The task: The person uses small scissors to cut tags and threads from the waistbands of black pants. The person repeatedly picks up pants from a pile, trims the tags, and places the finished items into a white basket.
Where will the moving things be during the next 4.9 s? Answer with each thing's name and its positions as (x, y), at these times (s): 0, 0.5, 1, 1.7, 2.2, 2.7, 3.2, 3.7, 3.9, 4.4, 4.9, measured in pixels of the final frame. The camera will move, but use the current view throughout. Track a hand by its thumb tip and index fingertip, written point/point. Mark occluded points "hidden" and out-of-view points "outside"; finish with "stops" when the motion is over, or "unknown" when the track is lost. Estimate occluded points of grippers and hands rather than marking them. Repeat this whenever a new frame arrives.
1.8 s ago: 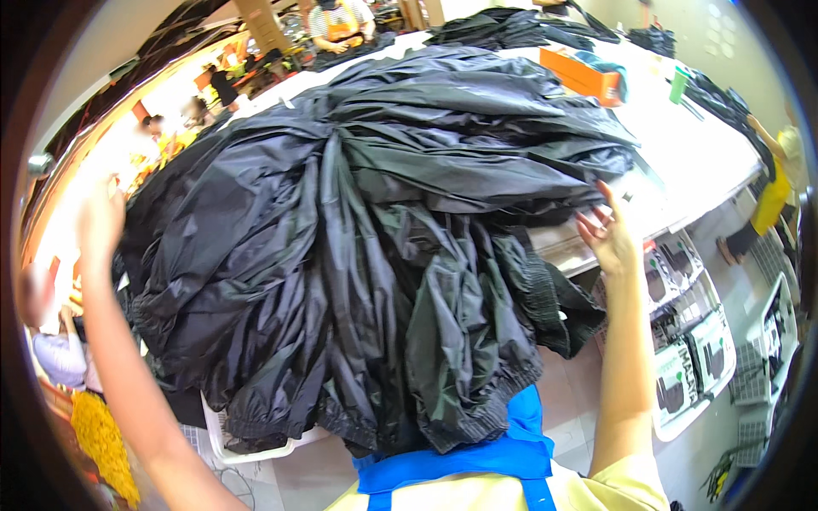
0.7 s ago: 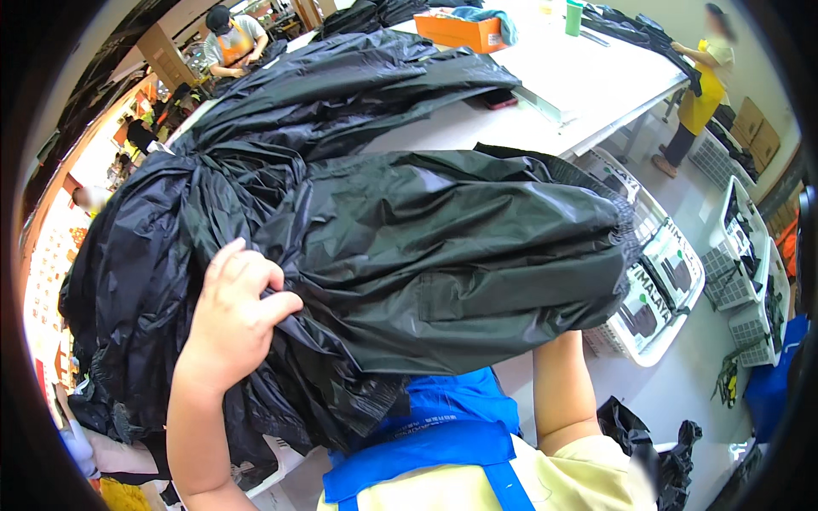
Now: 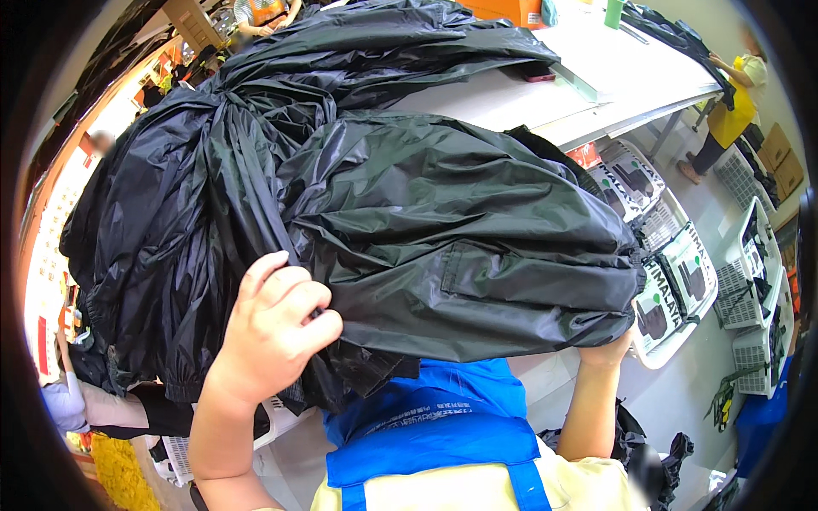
small thread scissors: hidden (634, 320) (503, 395) (554, 347) (469, 405) (493, 408) (484, 199) (501, 155) (497, 160) (494, 215) (480, 223)
black elastic-waist pants: (460, 243) (467, 256) (414, 250) (406, 264) (401, 249) (398, 282) (405, 297) (407, 298) (407, 297) (412, 305) (412, 306)
left hand: (319, 328)/(322, 327) (465, 394)/(516, 372) (480, 414)/(469, 353) (345, 355)/(349, 295) (422, 349)/(431, 294) (428, 212)/(433, 203) (419, 212)/(411, 202) (410, 220)/(427, 205) (401, 229)/(442, 213) (398, 227)/(448, 193) (395, 226)/(448, 189)
right hand: (633, 297)/(613, 268) (601, 341)/(586, 306) (481, 381)/(477, 349) (508, 370)/(519, 356) (436, 409)/(448, 399) (495, 408)/(467, 376) (475, 220)/(488, 192) (464, 179)/(468, 191) (463, 179)/(464, 187) (490, 221)/(496, 210) (476, 242)/(490, 216)

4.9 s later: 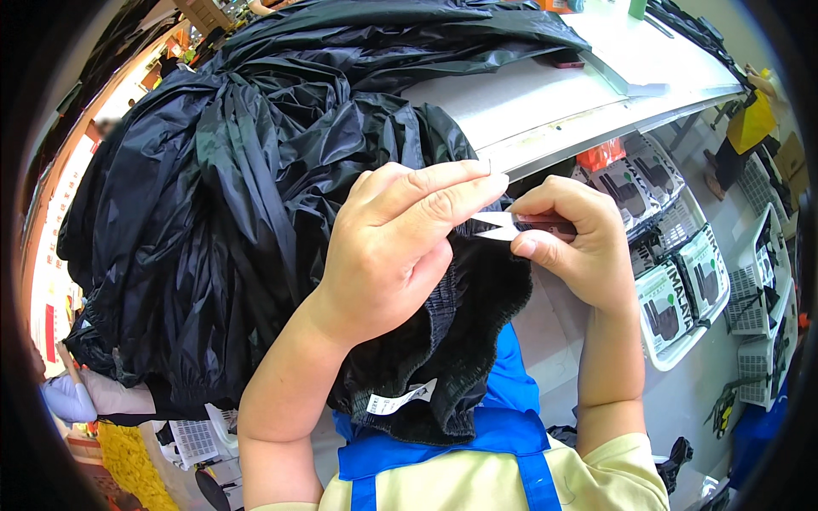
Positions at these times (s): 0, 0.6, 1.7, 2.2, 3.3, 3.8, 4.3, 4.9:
small thread scissors: (511, 226) hidden (618, 261) (504, 343) (498, 319) (604, 305) (604, 353) (582, 316)
black elastic-waist pants: (428, 307) (410, 249) (449, 283) (442, 281) (435, 284) (444, 280) (456, 280) (464, 269)
left hand: (416, 227)/(479, 188) (279, 78)/(308, 42) (435, 351)/(469, 305) (441, 342)/(475, 266) (427, 347)/(460, 284) (424, 344)/(458, 284) (477, 341)/(445, 282) (473, 365)/(488, 332)
right hand: (506, 247)/(522, 218) (452, 431)/(499, 354) (586, 287)/(570, 290) (503, 334)/(494, 305) (493, 353)/(512, 302) (578, 338)/(585, 269) (557, 365)/(594, 353) (548, 317)/(570, 315)

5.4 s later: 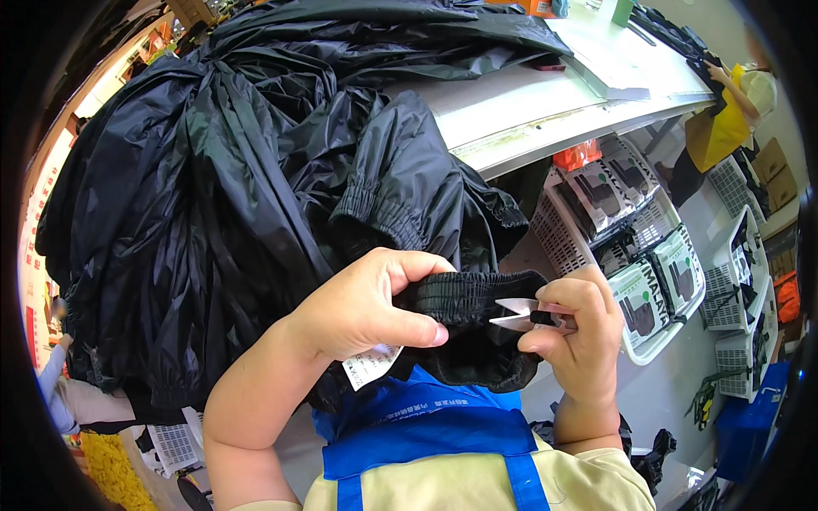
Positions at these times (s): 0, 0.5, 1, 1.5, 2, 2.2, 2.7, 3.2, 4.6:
small thread scissors: (529, 316) (504, 319) (513, 316) (529, 316) (621, 202) (571, 112) (500, 110) (490, 188) (434, 87)
black elastic-waist pants: (428, 268) (427, 268) (428, 267) (425, 266) (382, 263) (349, 244) (354, 222) (378, 228) (385, 208)
left hand: (444, 347)/(459, 306) (450, 350)/(464, 315) (456, 352)/(471, 327) (460, 363)/(474, 332) (397, 445)/(491, 382) (366, 377)/(393, 341) (396, 466)/(449, 413) (411, 144)/(396, 132) (402, 125)/(390, 100)
right hand: (504, 358)/(544, 298) (487, 347)/(520, 302) (495, 341)/(532, 299) (505, 341)/(544, 300) (585, 213)/(575, 198) (552, 114)/(527, 113) (486, 116)/(461, 122) (460, 194)/(439, 192) (428, 98)/(431, 104)

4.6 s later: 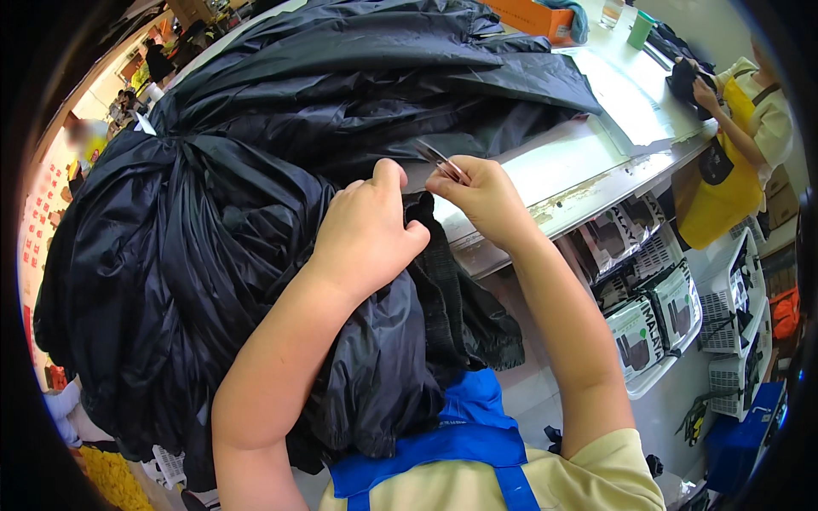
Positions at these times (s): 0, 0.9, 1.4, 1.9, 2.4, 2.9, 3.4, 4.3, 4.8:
small thread scissors: (442, 162) (500, 287) (511, 177) (484, 166) (471, 164) (488, 161) (534, 173) (554, 292) (554, 313)
black elastic-waist pants: (390, 319) (402, 326) (396, 320) (364, 266) (379, 282) (395, 299) (410, 317) (437, 334) (439, 319)
left hand: (406, 221)/(391, 185) (348, 217)/(368, 206) (356, 235)/(377, 220) (375, 204)/(391, 192) (385, 196)/(397, 186) (381, 193)/(390, 178) (405, 185)/(399, 172) (477, 323)/(519, 287) (499, 313)/(496, 290)
right hand: (435, 178)/(438, 182) (498, 297)/(488, 285) (519, 199)/(521, 189) (490, 200)/(500, 189) (474, 195)/(484, 184) (487, 190)/(496, 181) (534, 176)/(534, 174) (529, 309)/(527, 299) (521, 308)/(527, 281)

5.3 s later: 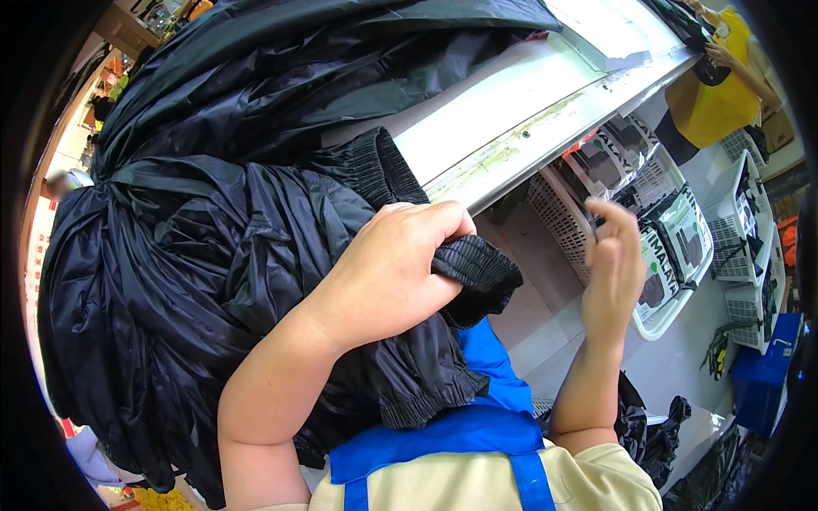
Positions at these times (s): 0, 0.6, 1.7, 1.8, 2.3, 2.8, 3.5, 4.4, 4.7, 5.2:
small thread scissors: (597, 222) (513, 274) (569, 237) (562, 239) (568, 191) (512, 250) (489, 275) (498, 246) (589, 245) (615, 254)
black elastic-waist pants: (396, 287) (398, 289) (410, 297) (414, 293) (424, 299) (380, 292) (376, 290) (381, 285) (423, 288) (421, 302)
left hand: (469, 268)/(460, 246) (465, 269)/(457, 242) (450, 279)/(491, 245) (478, 316)/(509, 303) (472, 308)/(489, 283) (417, 243)/(450, 230) (405, 252)/(440, 238) (388, 240)/(426, 225) (420, 294)/(454, 263) (436, 362)/(500, 323)
right hand: (585, 238)/(585, 219) (487, 297)/(521, 273) (558, 241)/(527, 238) (551, 247)/(521, 240) (552, 208)/(552, 214) (510, 264)/(532, 235) (466, 289)/(497, 260) (480, 269)/(508, 241) (553, 247)/(556, 234) (603, 255)/(580, 242)

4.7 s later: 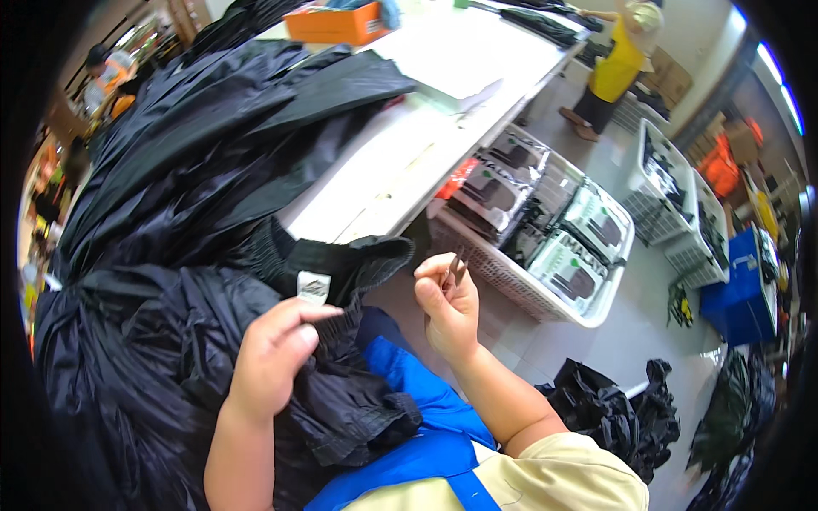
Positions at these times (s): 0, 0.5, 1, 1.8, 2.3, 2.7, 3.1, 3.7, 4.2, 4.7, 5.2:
small thread scissors: (454, 272) (485, 271) (352, 195) (254, 442) (305, 267) (341, 206) (340, 82) (350, 162) hidden hidden hidden
black elastic-waist pants: (313, 339) (324, 352) (256, 434) (244, 434) (283, 410) stops
black elastic-waist pants: (249, 172) (249, 172) (249, 172) (249, 172) (249, 172) (204, 234) (214, 255) (205, 247) (205, 247) hidden hidden
red plastic stool: hidden hidden hidden hidden hidden hidden hidden hidden (432, 468) (424, 449) (385, 403)
left hand: (318, 345)/(339, 317) (365, 402)/(402, 356) (237, 504)/(180, 495) (192, 499)/(153, 474) outside/(149, 501) (210, 213)/(208, 194) (247, 287)/(253, 272) (256, 386)/(243, 364) (477, 447)/(470, 457) (467, 448)/(483, 462) (405, 331)/(403, 326)
right hand: (422, 283)/(423, 273) (468, 276)/(447, 272) (334, 214)/(321, 211) (256, 446)/(249, 438) (302, 262)/(292, 260) (326, 214)/(313, 218) (328, 95)/(320, 103) (341, 164)/(343, 166) (374, 159)/(365, 153) (365, 95)/(355, 87) (357, 98)/(349, 89)

